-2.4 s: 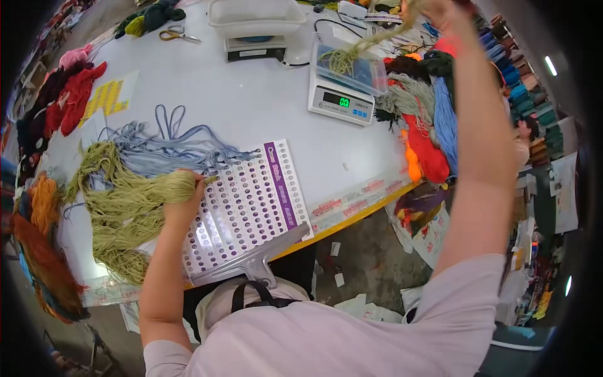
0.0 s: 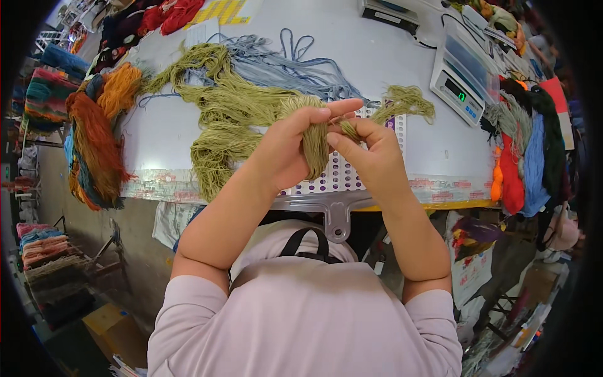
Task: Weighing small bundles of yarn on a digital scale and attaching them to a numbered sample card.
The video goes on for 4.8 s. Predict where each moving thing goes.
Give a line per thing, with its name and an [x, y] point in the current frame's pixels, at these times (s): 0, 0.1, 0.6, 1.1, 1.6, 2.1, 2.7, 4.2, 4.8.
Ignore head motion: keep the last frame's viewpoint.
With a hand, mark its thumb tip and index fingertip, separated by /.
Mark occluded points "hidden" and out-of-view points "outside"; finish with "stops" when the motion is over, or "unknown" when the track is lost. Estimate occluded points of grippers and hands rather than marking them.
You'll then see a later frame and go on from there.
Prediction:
large olive-green yarn hank: [259, 127] [255, 130] [246, 124] [225, 141] [240, 107] [257, 117] [245, 116] [260, 109] [237, 131]
small olive-green yarn bundle: [391, 106] [390, 105] [387, 104] [420, 130] [477, 164] [433, 133] [405, 118] [402, 117] [305, 108]
white and purple perforated sample cards with metal clip: [344, 165] [344, 165] [344, 165] [344, 165] [344, 165] [334, 159] [330, 156] [335, 155] [324, 151]
left hand: [323, 111]/[357, 106] [319, 112]/[355, 106] [325, 115]/[336, 81] [167, 97]/[181, 80] [298, 91]/[304, 84] [344, 112]/[340, 113] [288, 72]/[293, 81] [354, 112]/[356, 100] [232, 99]/[237, 100]
right hand: [335, 137]/[330, 131] [334, 139]/[331, 134] [344, 127]/[340, 129] [503, 151]/[499, 151] [436, 112]/[424, 108] [350, 111]/[350, 114] [355, 117]/[357, 111] [350, 116]/[351, 112] [368, 111]/[371, 108]

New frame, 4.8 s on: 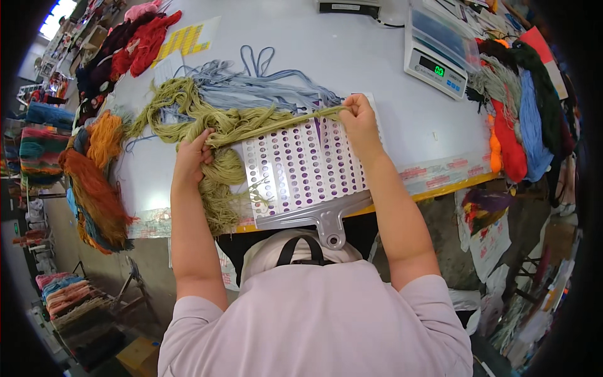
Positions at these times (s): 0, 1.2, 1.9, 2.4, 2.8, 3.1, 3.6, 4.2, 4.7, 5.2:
large olive-green yarn hank: [219, 160] [196, 161] [204, 160] [205, 177] [191, 161] [143, 196] [220, 137] [234, 142] [236, 141] [213, 138]
small olive-green yarn bundle: [278, 123] [263, 118] hidden hidden hidden hidden hidden hidden hidden hidden
small olive-green yarn bundle: hidden hidden hidden [290, 132] [416, 134] [434, 150] [476, 97] [471, 24] [453, 45] [453, 45]
white and purple perforated sample cards with metal clip: [309, 160] [318, 162] [324, 158] stops
left hand: [207, 130]/[213, 130] [177, 93]/[187, 91] [236, 165]/[242, 110] [201, 185]/[229, 158] [87, 174]/[87, 177] [56, 207]/[57, 210] [323, 127]/[329, 126] [336, 151]/[349, 136] [334, 148]/[346, 136] [275, 114]/[282, 113]
right hand: [343, 112]/[345, 107] [324, 117]/[324, 112] [255, 160]/[252, 157] [324, 136]/[308, 136] [500, 132]/[497, 132] [522, 136]/[518, 136] unknown

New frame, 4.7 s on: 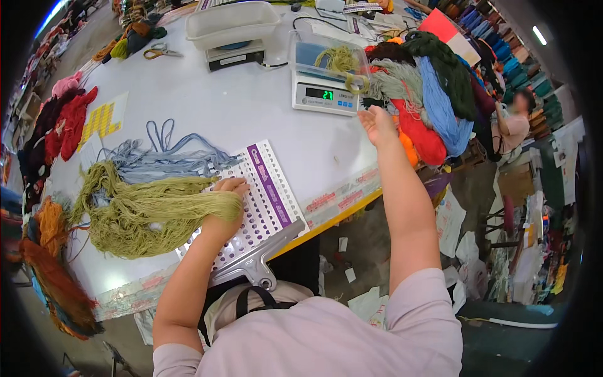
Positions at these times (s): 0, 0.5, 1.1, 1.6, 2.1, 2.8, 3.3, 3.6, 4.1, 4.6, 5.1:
large olive-green yarn hank: [155, 217] [135, 220] [123, 229] [141, 237] [132, 240] [141, 246] [138, 222] [149, 218] [145, 217] [139, 217] [149, 212]
small olive-green yarn bundle: [341, 62] [341, 62] [341, 64] [244, 162] [225, 176] [253, 178] [366, 137] [328, 157] [312, 157] [304, 172] [299, 169]
white and purple perforated sample cards with metal clip: [247, 205] [247, 205] [247, 205] [247, 205] [247, 205] [247, 205] [247, 205] [244, 211] [242, 215] stops
left hand: [240, 201]/[248, 188] [179, 187]/[186, 183] [146, 207]/[150, 200] [182, 212]/[211, 189] [169, 221]/[200, 198] [129, 233]/[137, 226] [203, 181]/[209, 172] [232, 177]/[233, 176] [232, 171]/[231, 172] [176, 169]/[184, 170] [235, 183]/[229, 172]
right hand: [372, 106]/[368, 110] [360, 99]/[364, 98] [359, 89]/[360, 89] [206, 220]/[203, 218] [198, 233]/[201, 233] [330, 185]/[332, 182] [321, 114]/[312, 116] [238, 168]/[240, 167] [243, 175]/[241, 169] [248, 173]/[248, 167] [241, 175]/[234, 164]

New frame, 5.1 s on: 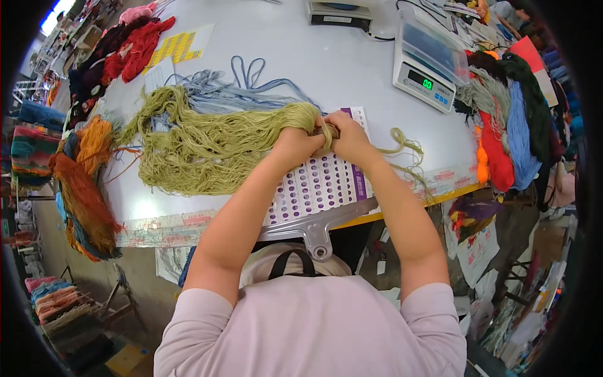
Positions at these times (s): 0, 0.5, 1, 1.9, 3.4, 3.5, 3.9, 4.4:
large olive-green yarn hank: [217, 146] [201, 154] [200, 160] [196, 151] [160, 170] [142, 182] [164, 168] [177, 151]
small olive-green yarn bundle: [391, 146] [267, 136] [256, 125] hidden hidden hidden hidden hidden
small olive-green yarn bundle: hidden hidden hidden hidden [460, 186] [455, 177] [496, 72] [465, 49]
left hand: [321, 139]/[318, 127] [207, 139]/[203, 144] [155, 117]/[154, 126] [241, 150]/[282, 120] [78, 168]/[78, 169] [86, 155]/[88, 154] [210, 164]/[218, 175] [212, 170]/[220, 179]
right hand: [328, 134]/[324, 121] [331, 124]/[333, 123] [327, 133]/[329, 123] [277, 166]/[278, 162] [533, 168]/[534, 173] [525, 142]/[523, 148] unknown

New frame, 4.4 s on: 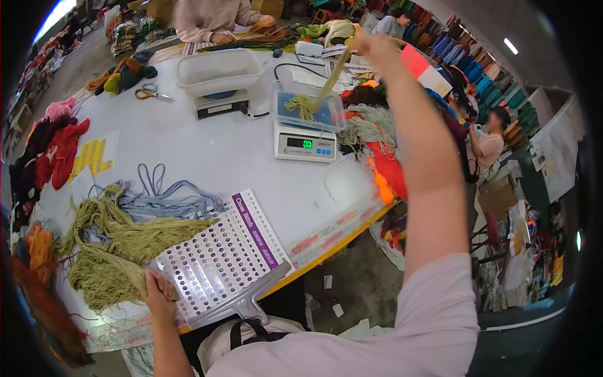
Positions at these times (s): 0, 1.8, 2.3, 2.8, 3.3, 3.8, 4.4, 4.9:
large olive-green yarn hank: [108, 275] [134, 304] [122, 298] [113, 285] [145, 273] [143, 273] [142, 278] [137, 271]
small olive-green yarn bundle: [316, 97] [216, 245] [314, 182] [308, 186] [301, 191] [298, 193] [293, 199] [275, 204]
left hand: [141, 285]/[150, 292] [159, 271]/[177, 254] [55, 290]/[55, 291] [128, 247]/[134, 240] [223, 225]/[222, 226] [214, 220]/[214, 219] [208, 217]/[207, 221] [174, 213]/[182, 212]
right hand: [331, 44]/[331, 47] [176, 275]/[178, 275] [398, 125]/[395, 126] [315, 144]/[327, 147] [226, 209]/[221, 219] [225, 214]/[227, 219] [227, 222]/[224, 212] [226, 220]/[223, 212]

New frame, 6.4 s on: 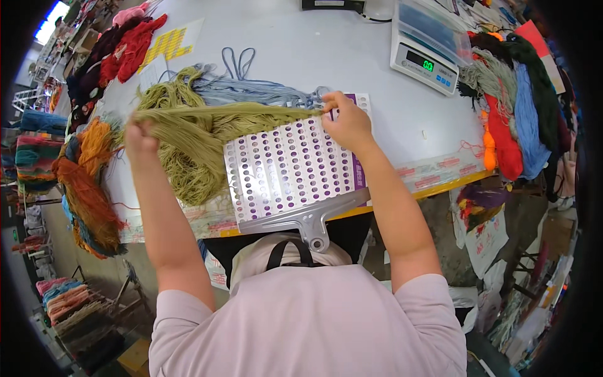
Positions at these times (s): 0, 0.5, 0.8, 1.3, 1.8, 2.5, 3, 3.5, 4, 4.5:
large olive-green yarn hank: [188, 156] [178, 149] [182, 154] [179, 164] [191, 189] [150, 195] [157, 177] [156, 170] [156, 172] [159, 176]
small olive-green yarn bundle: hidden hidden hidden [262, 135] [307, 134] [448, 165] [468, 12] [431, 16] [435, 23] [433, 21]
left hand: [136, 110]/[140, 112] [206, 108]/[232, 93] [211, 146]/[257, 117] [211, 172]/[238, 124] [149, 179]/[154, 196] [73, 184]/[76, 194] [193, 159]/[202, 165] stops
right hand: [324, 118]/[326, 102] [294, 121]/[292, 114] [251, 157]/[249, 158] [260, 151]/[248, 153] [380, 103]/[370, 117] [526, 106]/[519, 107] unknown

